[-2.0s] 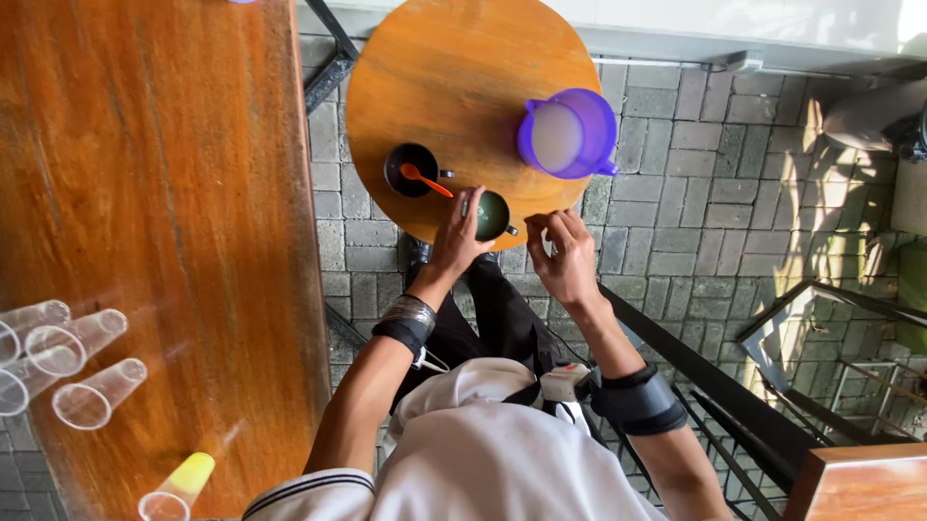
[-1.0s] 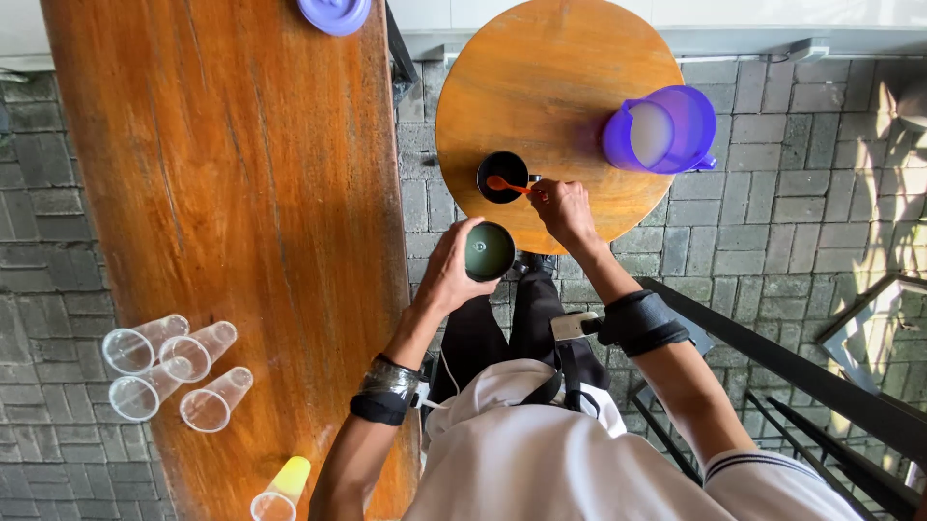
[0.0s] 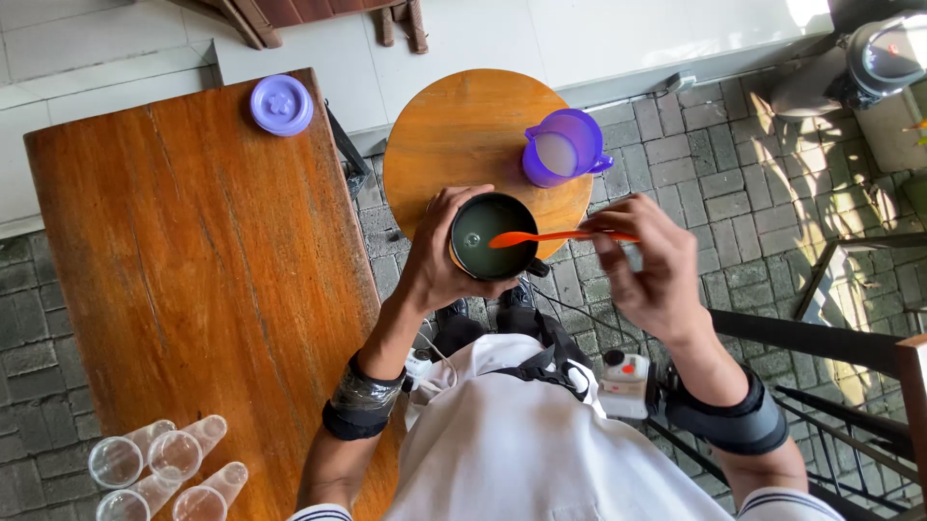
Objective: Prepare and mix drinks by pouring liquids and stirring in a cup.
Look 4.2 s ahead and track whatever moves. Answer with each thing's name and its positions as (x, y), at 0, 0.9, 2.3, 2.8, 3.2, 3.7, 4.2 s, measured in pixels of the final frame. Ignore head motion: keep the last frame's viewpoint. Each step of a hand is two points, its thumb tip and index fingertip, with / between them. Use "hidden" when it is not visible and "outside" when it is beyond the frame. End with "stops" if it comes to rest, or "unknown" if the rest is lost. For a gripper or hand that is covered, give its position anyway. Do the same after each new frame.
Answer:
black and orange mug: (492, 237) (518, 250) (518, 264) (498, 258) (506, 266) (507, 249) (510, 249)
orange plastic spoon: (555, 236) (559, 237) (562, 260) (534, 257) (547, 259) (544, 250) (540, 250)
left hand: (516, 279)/(486, 185) (535, 295)/(520, 199) (526, 309)/(519, 219) (512, 302)/(494, 216) (528, 312)/(499, 226) (529, 295)/(499, 208) (531, 292)/(499, 204)
right hand: (609, 221)/(601, 215) (585, 233)/(583, 221) (588, 257)/(584, 246) (556, 257)/(553, 246) (566, 256)/(565, 247) stops

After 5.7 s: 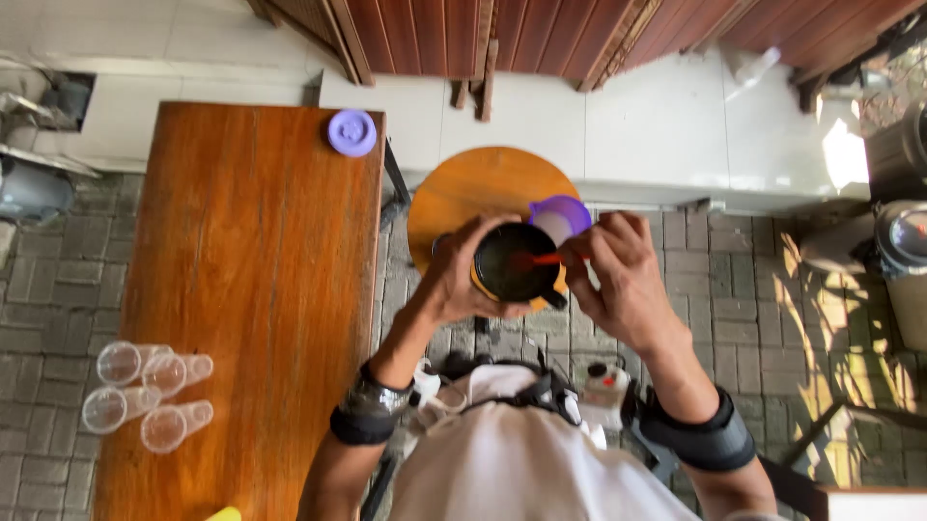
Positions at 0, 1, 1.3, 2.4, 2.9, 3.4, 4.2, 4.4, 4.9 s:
black and orange mug: (516, 263) (506, 268) (500, 271) (474, 267) (491, 273) (511, 275) (515, 271) stops
orange plastic spoon: (547, 259) (540, 249) (527, 273) (490, 275) (508, 278) (524, 278) (526, 278) (544, 264) (560, 278)
left hand: (528, 303)/(514, 210) (521, 316)/(497, 228) (517, 315)/(494, 227) (481, 309)/(479, 227) (501, 316)/(497, 234) (521, 320)/(515, 235) stops
right hand: (571, 262)/(567, 246) (565, 248)/(556, 240) (545, 269)/(540, 261) (512, 277)/(506, 269) (524, 283)/(521, 272) (543, 289)/(539, 273) (547, 285)/(544, 274) (558, 267)/(556, 257) (578, 271)/(577, 267)

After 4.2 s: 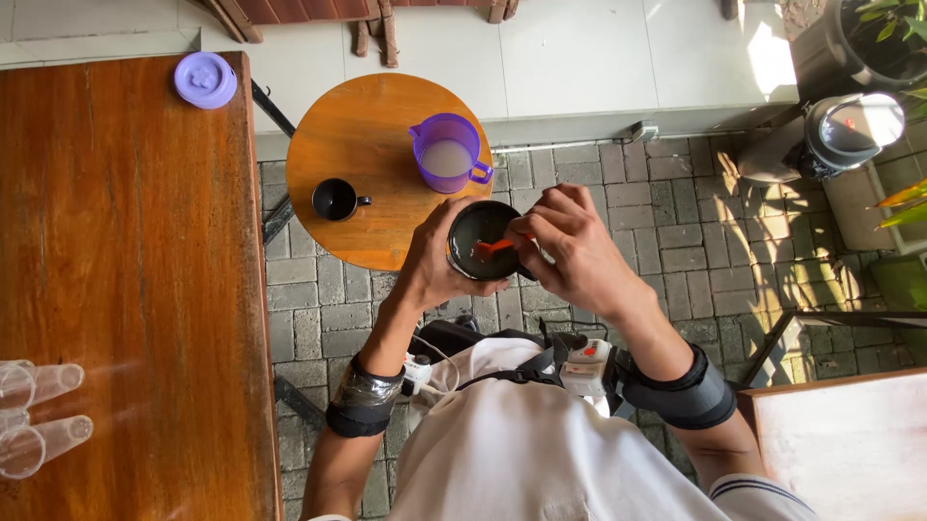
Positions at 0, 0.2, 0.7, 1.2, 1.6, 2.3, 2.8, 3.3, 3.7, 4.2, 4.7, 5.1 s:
black and orange mug: (487, 240) (488, 244) (492, 241) (494, 240) (495, 237) (498, 236) (507, 238) (513, 238) (517, 242) (515, 240) stops
orange plastic spoon: (501, 245) (515, 225) (534, 236) (521, 249) (518, 245) (534, 241) (529, 219) (538, 216) (555, 224) (538, 220) (522, 237) (519, 240)
left hand: (506, 283)/(482, 202) (505, 287)/(484, 205) (510, 284)/(484, 202) (511, 282)/(492, 195) (513, 281)/(492, 194) (512, 280)/(493, 193) (520, 281)/(504, 193) (526, 281)/(511, 195) (530, 286)/(516, 197) (529, 284)/(515, 197) (528, 287)/(511, 201) (527, 286)/(507, 202)
right hand: (523, 246)/(518, 236) (529, 225)/(526, 215) (550, 224)/(549, 220) (543, 247)/(541, 240) (538, 249)/(538, 235) (550, 233)/(551, 226) (554, 219)/(546, 209) (558, 213)/(557, 215) (570, 214)/(574, 219) (561, 216)/(562, 215) (544, 239)/(543, 233) (539, 236)/(539, 231)

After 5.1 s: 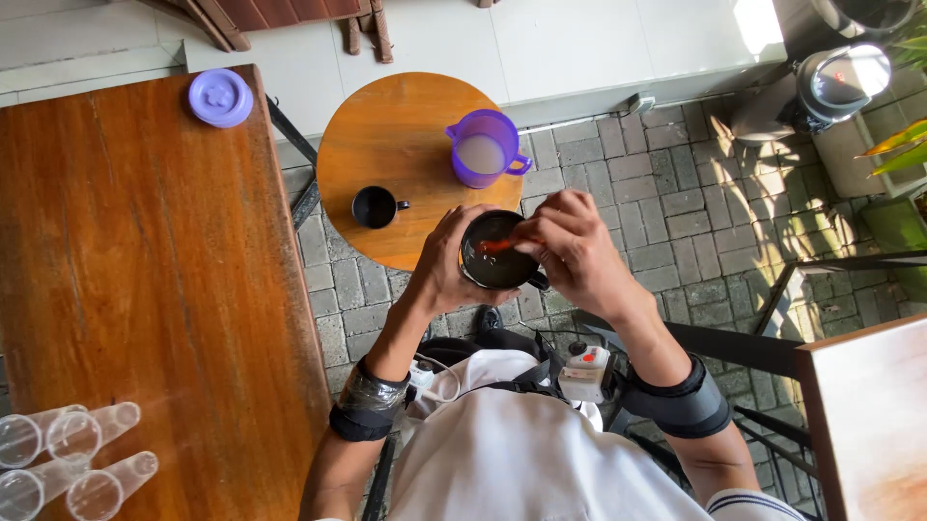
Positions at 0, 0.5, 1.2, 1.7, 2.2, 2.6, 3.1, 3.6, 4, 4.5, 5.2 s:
black and orange mug: (498, 250) (495, 245) (495, 254) (509, 252) (515, 254) stops
orange plastic spoon: (505, 245) (516, 250) (537, 240) (543, 234) (528, 236) (521, 245) (529, 261) (534, 235) (522, 236) (528, 261) (535, 248)
right hand: (525, 240)/(525, 236) (514, 253)/(525, 240) (543, 235)/(551, 230) (555, 226)/(557, 223) (553, 231)/(550, 225) (549, 241)/(546, 239) (544, 263)/(539, 256) (546, 235)/(548, 233) (549, 239)/(544, 234) (555, 264)/(535, 259) (559, 255)/(541, 250)

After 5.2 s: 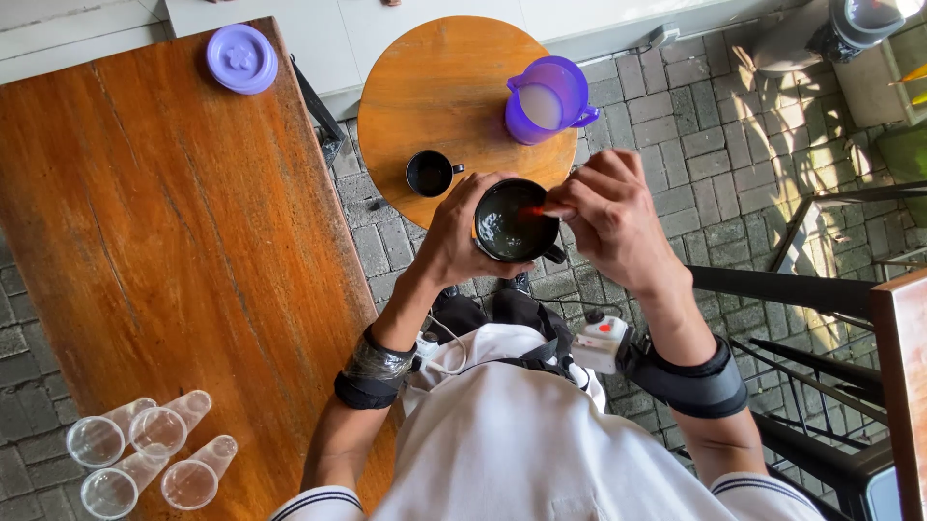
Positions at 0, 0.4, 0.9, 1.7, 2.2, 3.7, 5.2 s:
black and orange mug: (516, 221) (517, 222) (512, 221) (515, 221) (509, 217) (563, 213) (557, 211)
orange plastic spoon: (540, 211) (531, 202) (525, 231) (526, 201) (528, 224) (573, 208) (590, 201)
left hand: (532, 264)/(510, 175) (532, 266)/(513, 178) (530, 264)/(509, 178) (532, 265)/(511, 177) (529, 259)/(504, 174) (585, 248)/(551, 170) (581, 245)/(543, 170)
right hand: (565, 218)/(548, 213) (547, 205)/(544, 204) (556, 233)/(533, 224) (556, 207)/(541, 199) (552, 225)/(536, 222) (593, 216)/(591, 206) (590, 179)/(593, 172)

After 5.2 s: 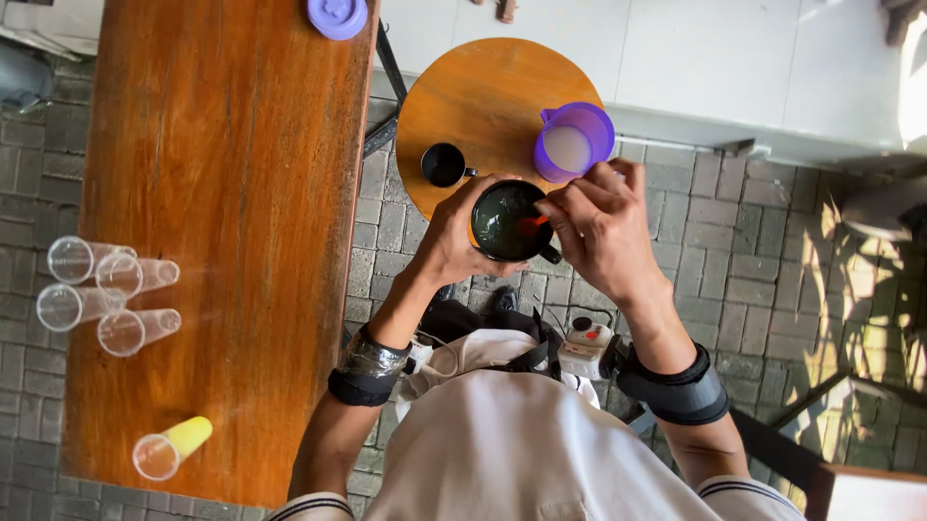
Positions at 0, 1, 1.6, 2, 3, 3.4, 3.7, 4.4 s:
black and orange mug: (511, 221) (505, 226) (511, 232) (496, 244) (334, 309) (299, 287) (297, 270) (279, 225)
orange plastic spoon: (539, 221) (513, 214) (511, 247) (510, 266) (354, 297) (321, 224) (320, 196) (265, 171)
left hand: (524, 263)/(511, 178) (512, 268)/(514, 184) (517, 274)/(523, 191) (499, 282)/(500, 205) (360, 324)/(311, 287) (329, 299)/(274, 269) (325, 281)/(273, 252) (305, 243)/(252, 202)
right hand: (546, 201)/(550, 194) (521, 229)/(524, 218) (542, 242)/(545, 241) (536, 265)/(540, 264) (401, 306)/(402, 303) (356, 240)/(355, 238) (342, 211)/(347, 203) (317, 218)/(320, 223)

